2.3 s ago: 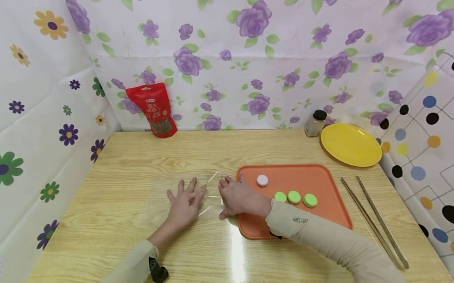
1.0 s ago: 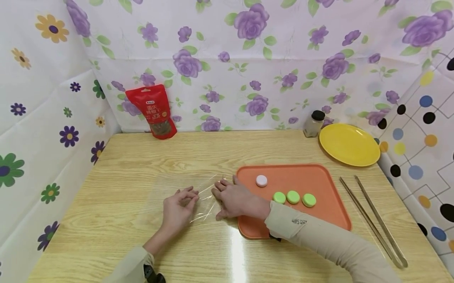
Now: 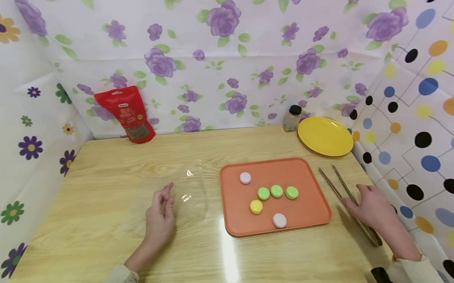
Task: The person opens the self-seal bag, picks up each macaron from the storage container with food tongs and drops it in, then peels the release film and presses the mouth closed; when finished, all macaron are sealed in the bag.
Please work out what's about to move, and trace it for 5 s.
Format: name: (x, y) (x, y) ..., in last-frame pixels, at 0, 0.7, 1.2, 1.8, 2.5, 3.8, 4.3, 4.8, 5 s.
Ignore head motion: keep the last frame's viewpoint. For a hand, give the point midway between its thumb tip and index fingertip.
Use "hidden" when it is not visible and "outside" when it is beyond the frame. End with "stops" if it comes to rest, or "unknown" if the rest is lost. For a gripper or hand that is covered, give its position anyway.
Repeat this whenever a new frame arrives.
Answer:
metal food tongs: (350, 204) (356, 202) (343, 212) (337, 210) (294, 193) (221, 192) (214, 194) stops
green macaron: (292, 193) (292, 193) (292, 193) (292, 193) (248, 185) hidden (173, 206) stops
left hand: (171, 198) (172, 197) (172, 198) (176, 199) (177, 199) (181, 197) (182, 192) (180, 197) (177, 197)
right hand: (340, 190) (342, 192) (329, 205) (321, 203) (281, 191) (213, 193) (206, 197) stops

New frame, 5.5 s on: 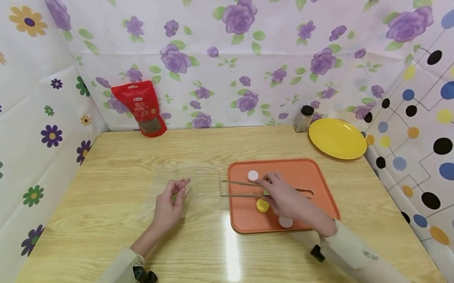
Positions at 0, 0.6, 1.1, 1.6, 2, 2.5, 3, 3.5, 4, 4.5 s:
metal food tongs: (267, 190) (330, 205) (328, 204) (324, 198) (280, 182) (255, 185) (251, 187) (235, 183) (225, 184) (242, 184)
green macaron: (282, 190) (282, 190) (282, 190) (275, 184) (232, 179) (212, 190) (209, 193) (192, 186) (185, 186) (184, 187)
right hand: (255, 189) (315, 201) (313, 201) (308, 195) (267, 181) (243, 186) (239, 188) (224, 184) (213, 184) (232, 184)

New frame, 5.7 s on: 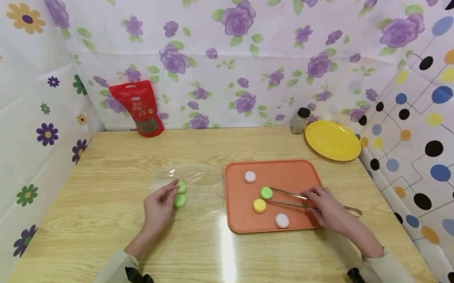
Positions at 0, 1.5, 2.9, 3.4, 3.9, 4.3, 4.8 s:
metal food tongs: (313, 204) (242, 186) (243, 191) (284, 187) (298, 183) (290, 182) (288, 181)
green macaron: (266, 193) (199, 193) (188, 211) stops
right hand: (298, 201) (231, 188) (234, 194) (272, 187) (285, 182) (277, 181) (274, 180)

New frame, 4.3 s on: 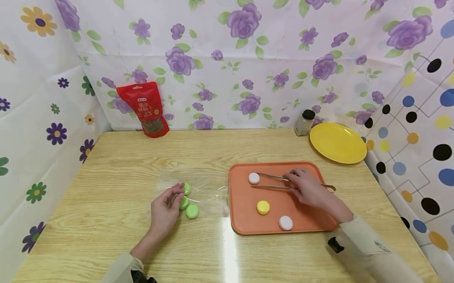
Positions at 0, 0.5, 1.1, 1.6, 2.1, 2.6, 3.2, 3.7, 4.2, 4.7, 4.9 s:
metal food tongs: (294, 184) (292, 183) (279, 184) (254, 188) (236, 189) (233, 189) (246, 189) (293, 197) (312, 208) (308, 208) (307, 207)
pale lilac macaron: (254, 178) (253, 179) (238, 182) (213, 192) (196, 196) stops
right hand: (281, 182) (278, 181) (265, 183) (241, 189) (224, 190) (221, 190) (236, 189) (280, 196) (299, 206) (294, 206) (293, 206)

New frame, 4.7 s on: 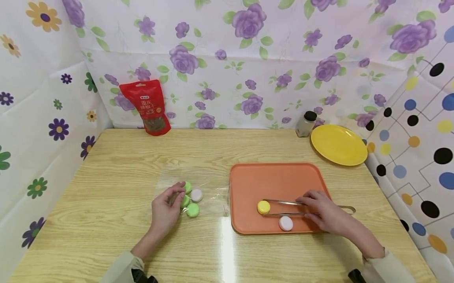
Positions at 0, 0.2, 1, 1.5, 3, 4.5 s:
metal food tongs: (309, 208) (308, 208) (299, 203) (264, 192) (237, 185) (335, 225)
yellow macaron: (264, 208) (264, 207) (253, 200) (219, 192) (197, 182) (197, 182)
right hand: (295, 207) (294, 207) (284, 201) (250, 192) (226, 184) (317, 220)

